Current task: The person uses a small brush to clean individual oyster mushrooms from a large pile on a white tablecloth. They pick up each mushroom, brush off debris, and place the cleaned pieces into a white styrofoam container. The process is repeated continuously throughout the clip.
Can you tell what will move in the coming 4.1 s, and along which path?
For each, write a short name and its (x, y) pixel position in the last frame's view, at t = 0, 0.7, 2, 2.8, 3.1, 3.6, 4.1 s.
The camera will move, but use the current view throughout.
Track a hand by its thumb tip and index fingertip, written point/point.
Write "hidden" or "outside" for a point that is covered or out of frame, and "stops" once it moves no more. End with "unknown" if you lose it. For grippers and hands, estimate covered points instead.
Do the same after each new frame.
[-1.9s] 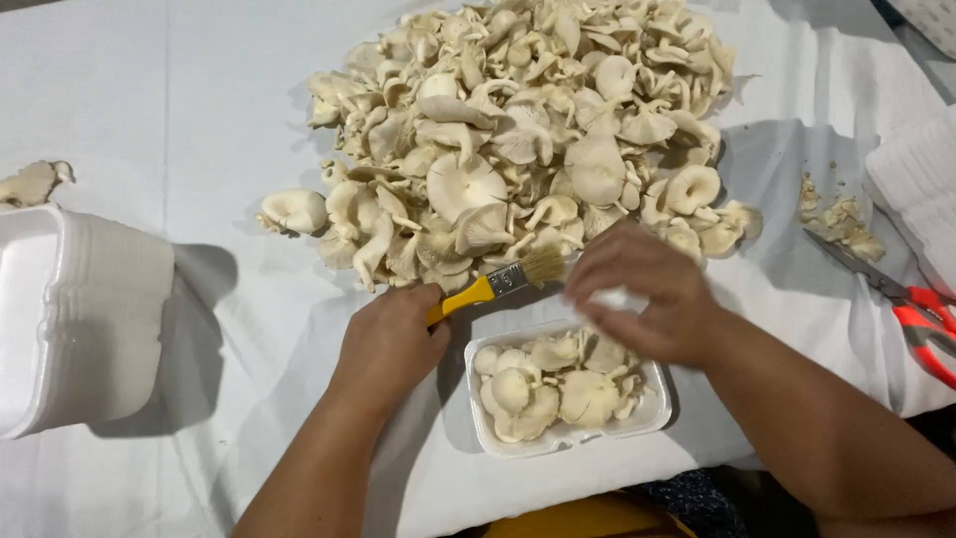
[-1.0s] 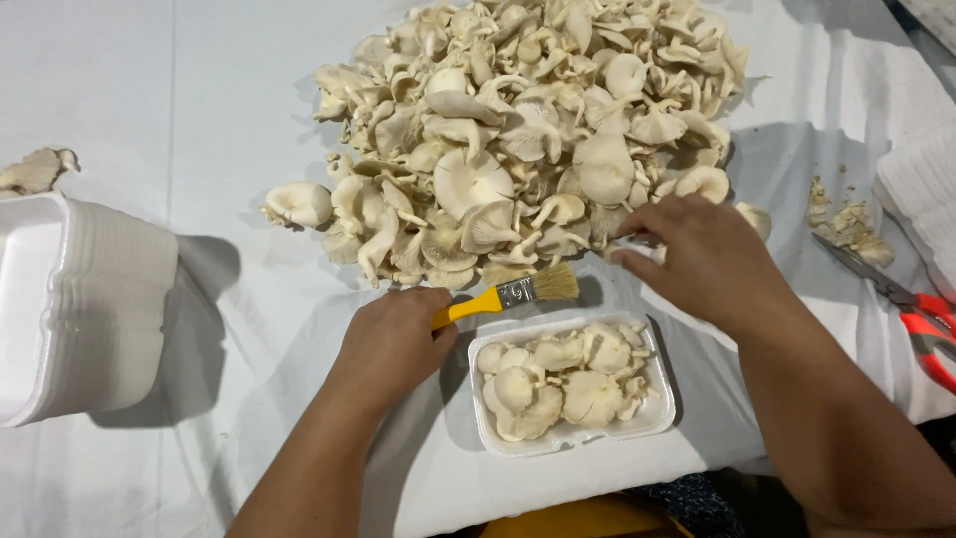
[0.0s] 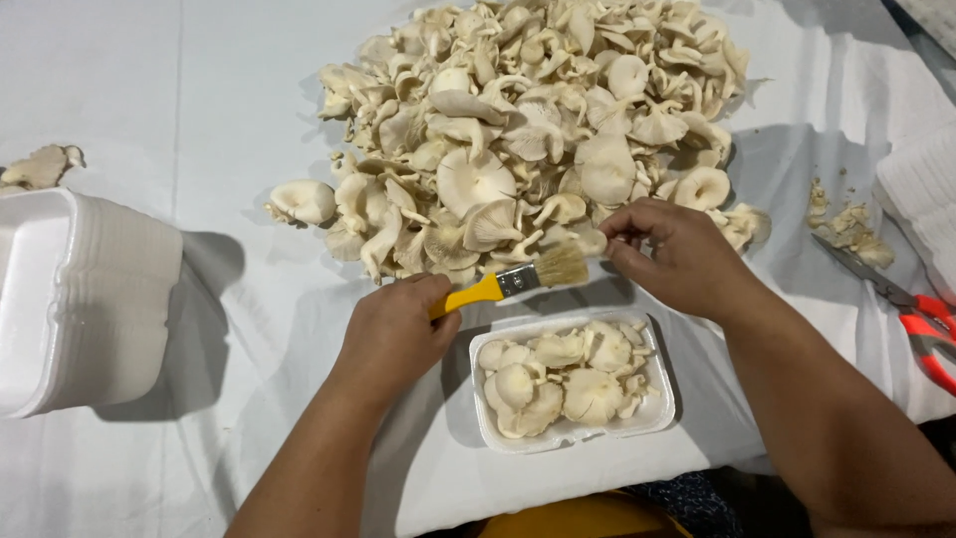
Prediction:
small cream oyster mushroom: (592, 245) (579, 256) (576, 259) (585, 240) (594, 224) (586, 246) (586, 231)
right hand: (612, 248)/(605, 240) (590, 259)/(577, 255) (594, 270)/(580, 261) (609, 251)/(600, 236) (617, 236)/(611, 218) (603, 254)/(593, 242) (605, 242)/(601, 227)

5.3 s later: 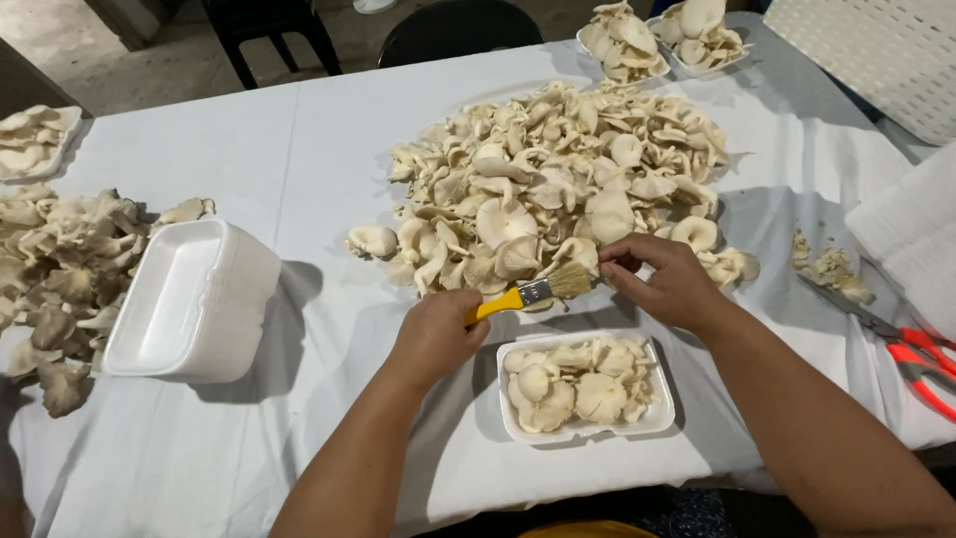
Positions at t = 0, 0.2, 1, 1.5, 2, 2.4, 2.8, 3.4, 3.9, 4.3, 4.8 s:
yellow-handled brush: (523, 296) (522, 296) (517, 290) (519, 292) (513, 287) (508, 279) (498, 272) (507, 279) (516, 293) (521, 299) (506, 291)
small cream oyster mushroom: (584, 267) (583, 269) (584, 265) (581, 269) (585, 266) (584, 270) (597, 348) (579, 357) (583, 276) (581, 277) (607, 257)
left hand: (485, 322)/(478, 326) (485, 322)/(478, 328) (480, 321)/(475, 325) (481, 322)/(475, 326) (477, 318)/(471, 319) (475, 313)/(469, 314) (461, 308)/(460, 309) (469, 313)/(467, 313) (476, 318)/(471, 321) (479, 326)/(472, 329) (469, 321)/(467, 320)
right hand: (604, 263)/(598, 256) (602, 270)/(597, 263) (604, 269)/(599, 265) (599, 274)/(593, 269) (609, 266)/(605, 260) (607, 273)/(603, 265) (609, 340)/(607, 332) (581, 367)/(583, 361) (600, 279)/(605, 268) (597, 282)/(602, 270) (619, 255)/(626, 243)

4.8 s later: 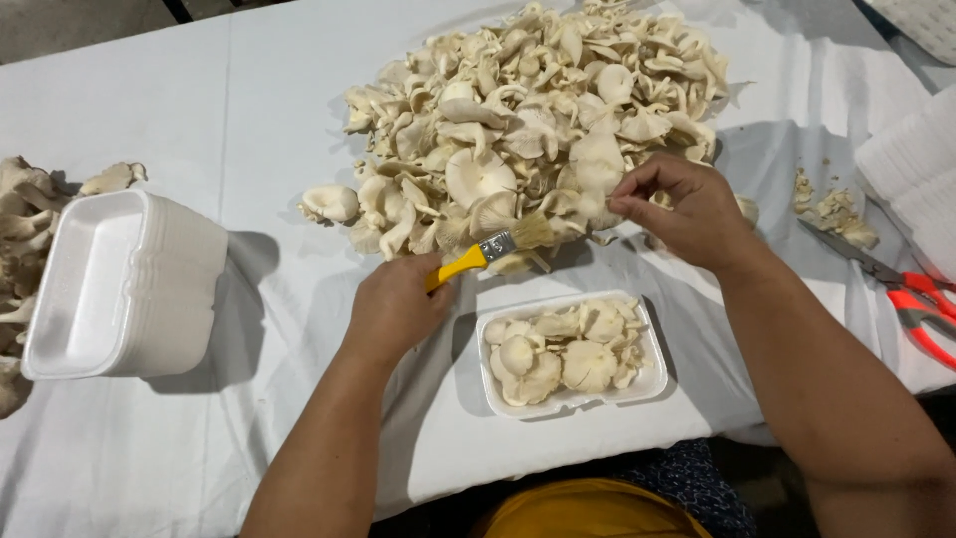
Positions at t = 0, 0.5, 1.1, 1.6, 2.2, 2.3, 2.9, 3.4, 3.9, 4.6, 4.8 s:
small cream oyster mushroom: (596, 209) (569, 227) (590, 203) (599, 179) (584, 207) (572, 216) (577, 215) (578, 211) (571, 223) (592, 193) (584, 209)
right hand: (609, 206)/(617, 193) (588, 230)/(594, 216) (606, 204)/(613, 191) (615, 188)/(627, 175) (601, 206)/(608, 192) (592, 224)/(597, 208) (595, 219)/(601, 201) (597, 213)/(605, 198) (589, 225)/(595, 210) (608, 198)/(617, 184) (601, 208)/(609, 194)

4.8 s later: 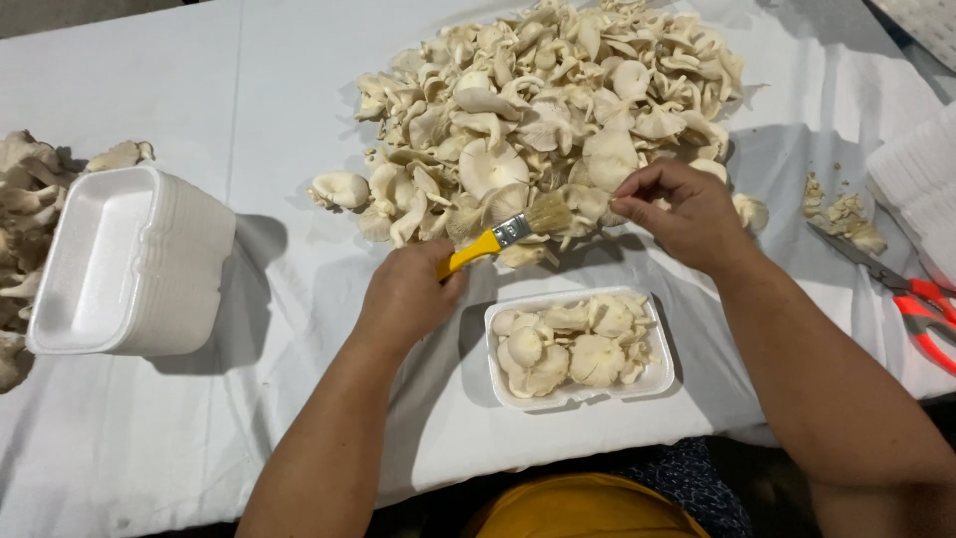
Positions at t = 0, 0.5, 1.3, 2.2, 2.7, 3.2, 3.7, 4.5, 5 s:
yellow-handled brush: (499, 236) (472, 217) (460, 205) (411, 176) (443, 197) (445, 198) (457, 206) (444, 198) (450, 200)
small cream oyster mushroom: (595, 205) (583, 211) (556, 313) (568, 317) stops
left hand: (458, 274)/(453, 274) (444, 262)/(441, 262) (421, 252)/(422, 254) (385, 233)/(385, 228) (414, 246)/(401, 258) (410, 247)/(395, 260) (419, 253)/(405, 267) (415, 248)/(400, 261) (411, 248)/(415, 251)
right hand: (614, 204)/(622, 190) (604, 218)/(612, 203) (564, 317)/(572, 306) (574, 330)/(592, 329) (673, 167)/(676, 184) (702, 155)/(701, 156) (728, 162)/(734, 168) (664, 186)/(659, 172) (605, 213)/(605, 204)

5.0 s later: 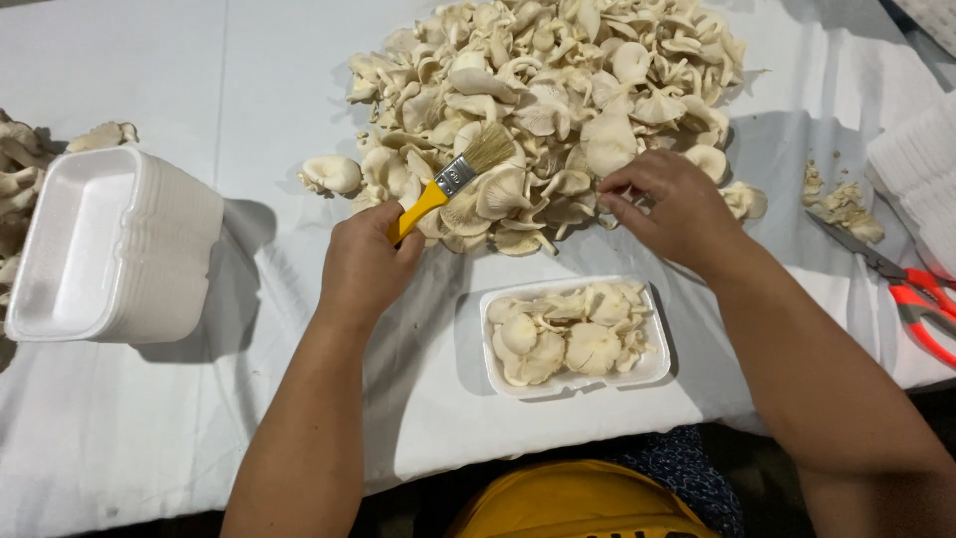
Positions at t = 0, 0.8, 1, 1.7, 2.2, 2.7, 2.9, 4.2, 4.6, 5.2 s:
yellow-handled brush: (445, 185) (380, 150) (387, 150) (348, 137) (343, 134) (360, 142) (371, 148) (449, 193) (462, 206) (476, 222)
round beige oyster mushroom: hidden hidden hidden hidden hidden (537, 97) (575, 115) hidden hidden hidden
left hand: (405, 235)/(409, 237) (370, 211)/(367, 215) (376, 211)/(376, 213) (338, 205)/(319, 226) (332, 204)/(310, 225) (345, 209)/(327, 230) (352, 213)/(336, 232) (412, 239)/(410, 245) (426, 247)/(425, 252) (437, 258)/(438, 251)
right hand: (603, 200)/(604, 191) (609, 185)/(608, 177) (589, 167)/(598, 158) (421, 169)/(442, 163) (412, 154)/(419, 137) (554, 101)/(567, 88) (594, 123)/(598, 119) (587, 247)/(599, 242) (602, 248)/(611, 245) (610, 238)/(613, 241)

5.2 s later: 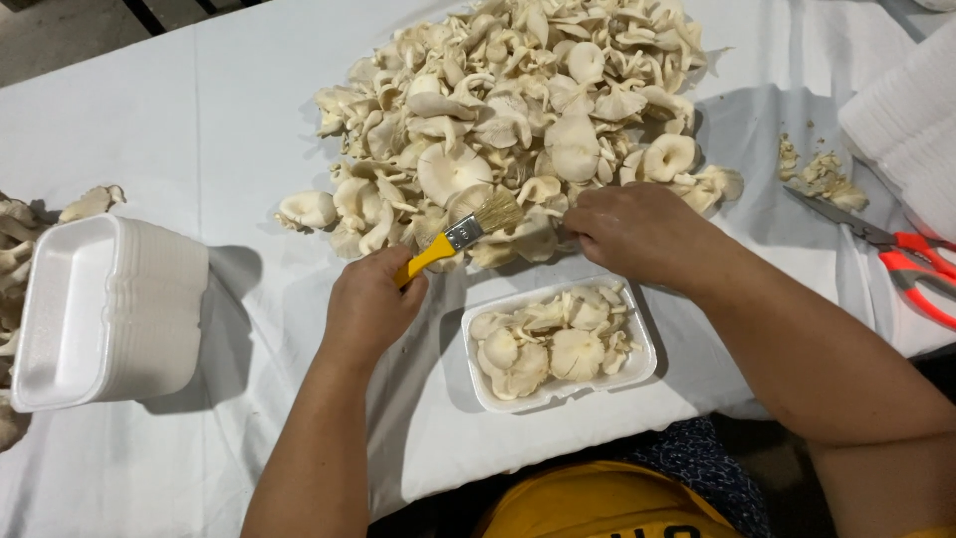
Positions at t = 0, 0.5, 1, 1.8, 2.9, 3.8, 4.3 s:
yellow-handled brush: (451, 241) (455, 244) (474, 255) (468, 253) (465, 279) (456, 289) (457, 282)
tiny oyster mushroom piece: hidden hidden hidden hidden hidden (587, 222) (621, 308)
left hand: (416, 281)/(417, 274) (419, 283)/(418, 279) (433, 289)/(429, 291) (430, 288)/(426, 292) (433, 301)/(417, 310) (426, 317)/(414, 320) (433, 312)/(408, 325)
right hand: (584, 241)/(588, 242) (574, 217)/(563, 206) (561, 217)/(549, 201) (575, 205)/(567, 189) (618, 176)/(611, 173) (594, 233)/(607, 225) (632, 305)/(634, 308)

